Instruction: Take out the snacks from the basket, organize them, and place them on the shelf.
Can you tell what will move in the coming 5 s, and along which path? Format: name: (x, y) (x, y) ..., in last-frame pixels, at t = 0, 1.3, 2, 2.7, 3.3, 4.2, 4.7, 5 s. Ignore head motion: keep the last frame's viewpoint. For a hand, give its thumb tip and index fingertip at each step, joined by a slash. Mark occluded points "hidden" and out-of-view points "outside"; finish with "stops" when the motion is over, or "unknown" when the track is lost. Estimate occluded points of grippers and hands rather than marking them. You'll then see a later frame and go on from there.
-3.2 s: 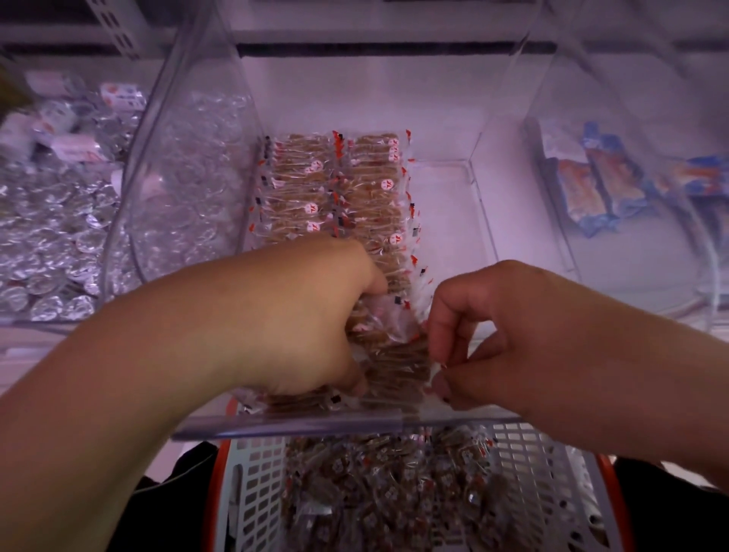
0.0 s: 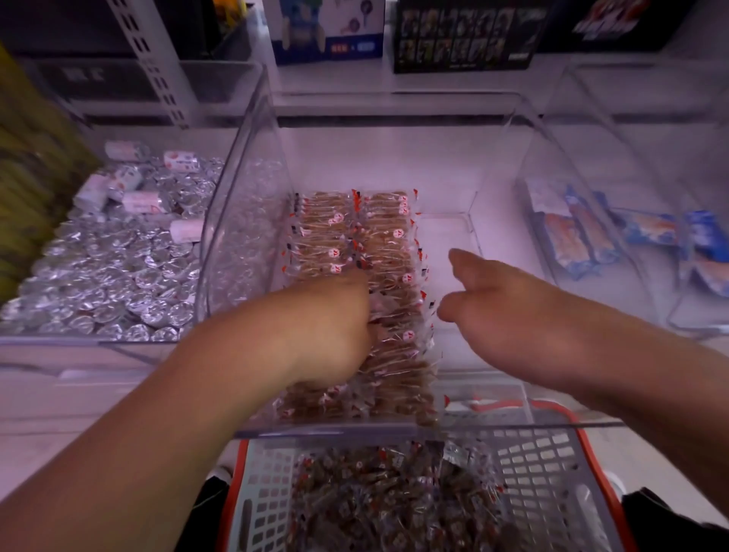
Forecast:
clear-wrapped brown snack packet: hidden (440, 197) (448, 216) stops
bunch of clear-wrapped brown snacks: hidden hidden hidden hidden (389, 516) (431, 533) (482, 448) (536, 477)
left hand: (383, 326)/(362, 309) (442, 362)/(401, 252) (431, 281)/(399, 306) outside/(308, 505) (379, 515)/(370, 524) (432, 497)/(450, 522) (532, 419)/(556, 395) outside/(554, 401)
right hand: (437, 294)/(423, 287) (451, 194)/(455, 173) (456, 180)/(443, 167) outside/(482, 499) (392, 541)/(408, 513) outside outside/(624, 500) outside/(685, 476)

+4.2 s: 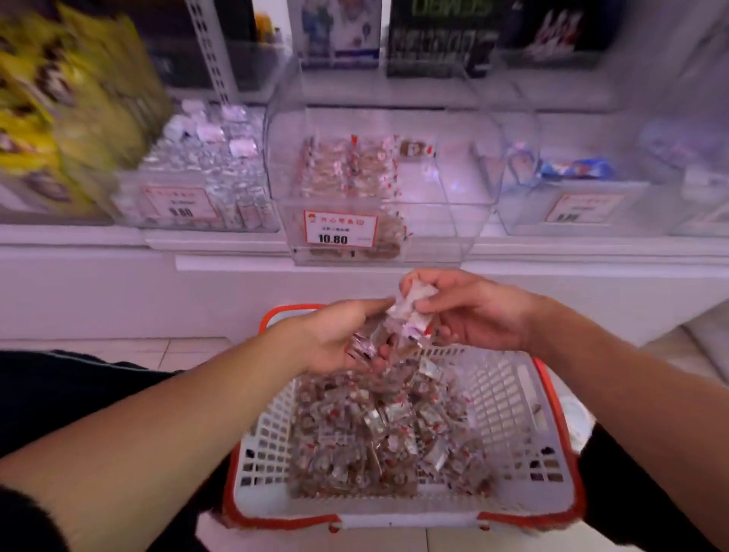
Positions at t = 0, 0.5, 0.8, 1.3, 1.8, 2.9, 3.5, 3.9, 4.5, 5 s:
bunch of clear-wrapped brown snacks: (394, 324) (407, 184) (431, 192) (435, 216) (422, 221) (411, 156) stops
bunch of clear-wrapped brown snacks: hidden hidden hidden hidden hidden hidden hidden hidden (370, 394) (376, 407)
left hand: (396, 304)/(408, 326) (414, 132)/(444, 170) (414, 166)/(440, 166) (437, 210)/(464, 220) (409, 270)/(430, 212) (358, 183)/(356, 180) (368, 151)/(358, 166) (356, 361)/(351, 344) (358, 386)/(342, 395) (361, 405)/(350, 397)
right hand: (416, 308)/(408, 294) (444, 168)/(445, 154) (478, 192)/(465, 141) (464, 221)/(443, 156) (424, 255)/(402, 171) (422, 155)/(415, 138) (403, 114)/(404, 105) (402, 415)/(411, 397) (376, 377)/(390, 386) (392, 411)/(389, 400)

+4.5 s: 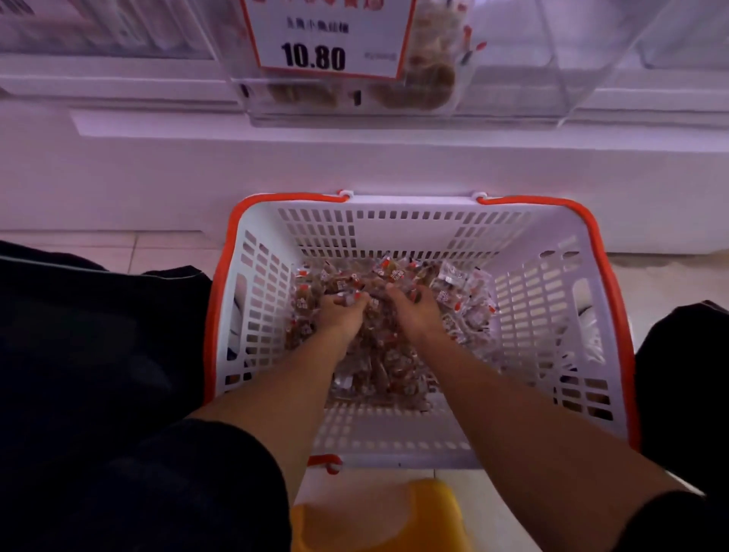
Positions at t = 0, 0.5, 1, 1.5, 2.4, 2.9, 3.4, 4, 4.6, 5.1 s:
bunch of clear-wrapped brown snacks: (378, 300) (385, 315) (421, 269) outside outside outside outside outside outside outside
left hand: (365, 291)/(345, 300) (368, 313)/(355, 302) (403, 252)/(405, 268) outside unknown
right hand: (387, 283)/(403, 291) (404, 320)/(401, 309) (472, 279)/(451, 255) outside outside unknown

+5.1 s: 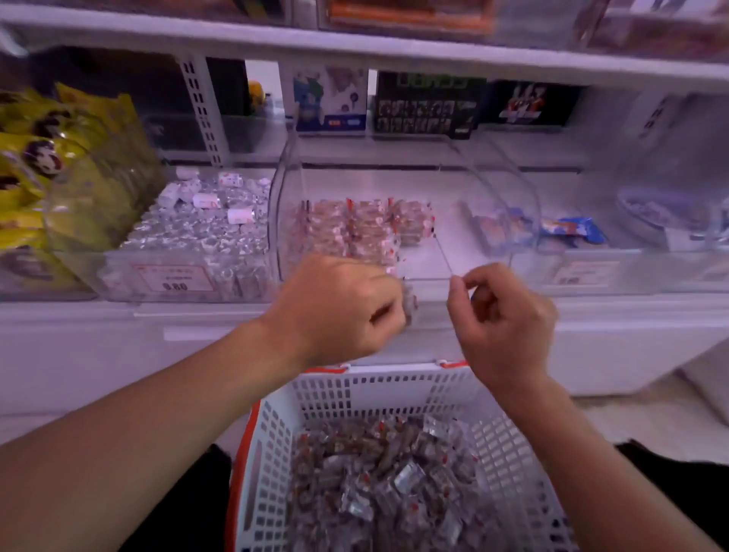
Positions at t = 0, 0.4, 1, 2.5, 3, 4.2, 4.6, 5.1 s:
bunch of clear-wrapped brown snacks: hidden hidden (368, 492) (435, 288) (438, 297) (432, 338) (448, 351) (415, 211)
left hand: (394, 294)/(375, 314) (336, 519)/(314, 488) (362, 495)/(349, 496) (435, 288)/(448, 305) (441, 282)/(445, 279) (449, 403)/(477, 363) (452, 408)/(463, 363) (375, 219)/(372, 201)
right hand: (459, 275)/(466, 288) outside/(405, 492) (382, 527)/(384, 512) (474, 322)/(446, 303) (475, 316)/(454, 292) (451, 376)/(424, 274) (460, 378)/(431, 330) (428, 225)/(439, 206)

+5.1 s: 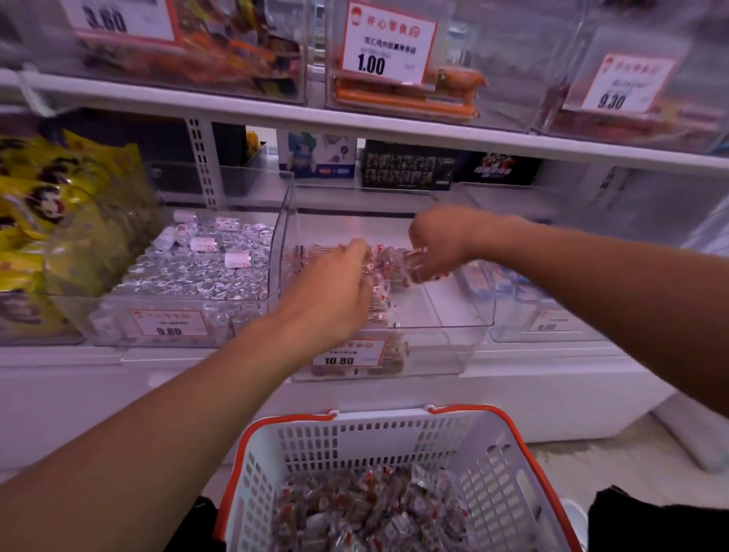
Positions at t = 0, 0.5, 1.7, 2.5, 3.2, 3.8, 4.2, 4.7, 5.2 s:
bunch of clear-wrapped brown snacks: (406, 266) (401, 274) (408, 291) stops
bunch of clear-wrapped brown snacks: hidden hidden hidden hidden outside (392, 536) (435, 400) (442, 349) (451, 341)
left hand: (371, 275)/(368, 258) (364, 288)/(360, 277) (376, 392)/(377, 392) outside outside (386, 542)/(372, 538) (445, 383)/(445, 391) (440, 317)/(442, 352) (464, 354)/(478, 344)
right hand: (418, 279)/(427, 261) (417, 286)/(402, 260) (461, 345)/(453, 339) outside/(429, 530) outside outside (473, 432)/(451, 420) (484, 364)/(465, 336) (473, 349)/(455, 274)

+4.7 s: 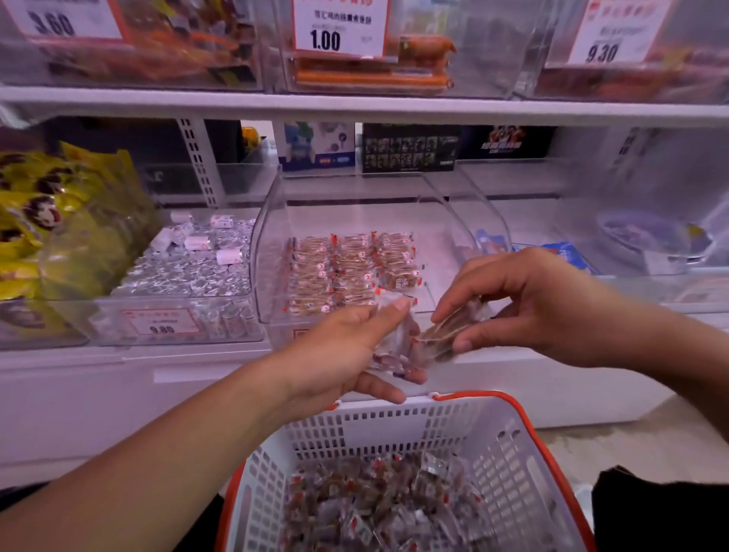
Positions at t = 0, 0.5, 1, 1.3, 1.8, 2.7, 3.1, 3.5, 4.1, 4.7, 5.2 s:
bunch of clear-wrapped brown snacks: (419, 336) (424, 328) (419, 345) (425, 302) (395, 272) (402, 294) stops
left hand: (412, 302)/(423, 338) (432, 340)/(454, 329) (404, 393)/(426, 349) (422, 347)/(412, 281) (341, 274)/(348, 255) (369, 317)/(339, 333) outside/(324, 546) outside outside outside outside
right hand: (454, 350)/(436, 322) (440, 335)/(421, 257) (430, 369)/(403, 298) (436, 337)/(421, 301) (406, 298)/(408, 274) (403, 328)/(415, 317) outside outside outside outside outside

